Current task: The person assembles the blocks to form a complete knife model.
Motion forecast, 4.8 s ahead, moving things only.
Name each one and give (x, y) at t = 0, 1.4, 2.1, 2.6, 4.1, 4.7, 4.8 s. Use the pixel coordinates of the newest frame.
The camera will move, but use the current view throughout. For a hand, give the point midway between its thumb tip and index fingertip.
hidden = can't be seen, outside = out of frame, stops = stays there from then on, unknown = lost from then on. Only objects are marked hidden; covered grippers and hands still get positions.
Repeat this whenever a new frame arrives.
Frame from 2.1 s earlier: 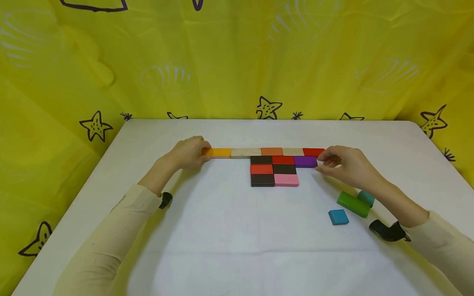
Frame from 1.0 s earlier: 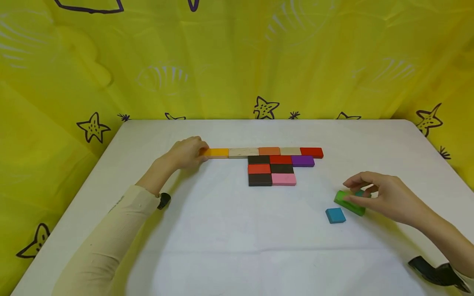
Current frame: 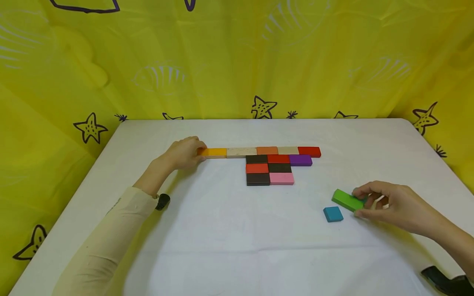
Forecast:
green rectangular block: (348, 201) (318, 179) (306, 174) (303, 172) stops
right hand: (360, 208) (330, 184) (318, 178) (316, 175) (339, 176) (366, 189) (367, 191)

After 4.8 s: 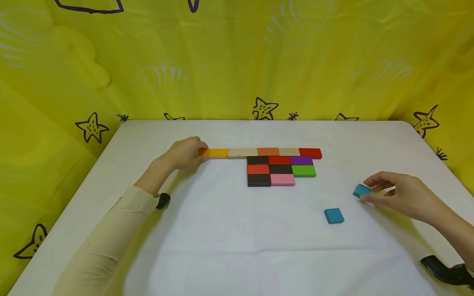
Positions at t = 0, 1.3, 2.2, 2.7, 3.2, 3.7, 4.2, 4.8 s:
small teal square block: (361, 192) (337, 176) (322, 166) (320, 163) stops
right hand: (368, 193) (344, 180) (327, 168) (325, 166) (325, 166) (325, 165) (329, 166) (340, 185)

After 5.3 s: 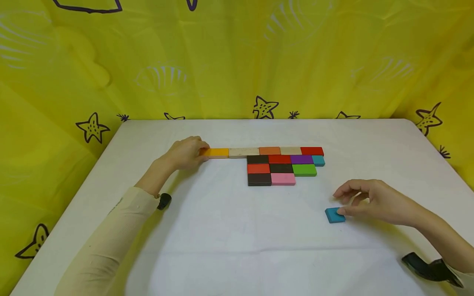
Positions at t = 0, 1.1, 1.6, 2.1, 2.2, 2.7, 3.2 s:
small teal square block: (335, 215) (328, 207) (318, 190) (306, 184) (305, 183) (302, 181) (302, 179)
right hand: (342, 206) (334, 210) (324, 193) (312, 187) (311, 187) (309, 184) (307, 183)

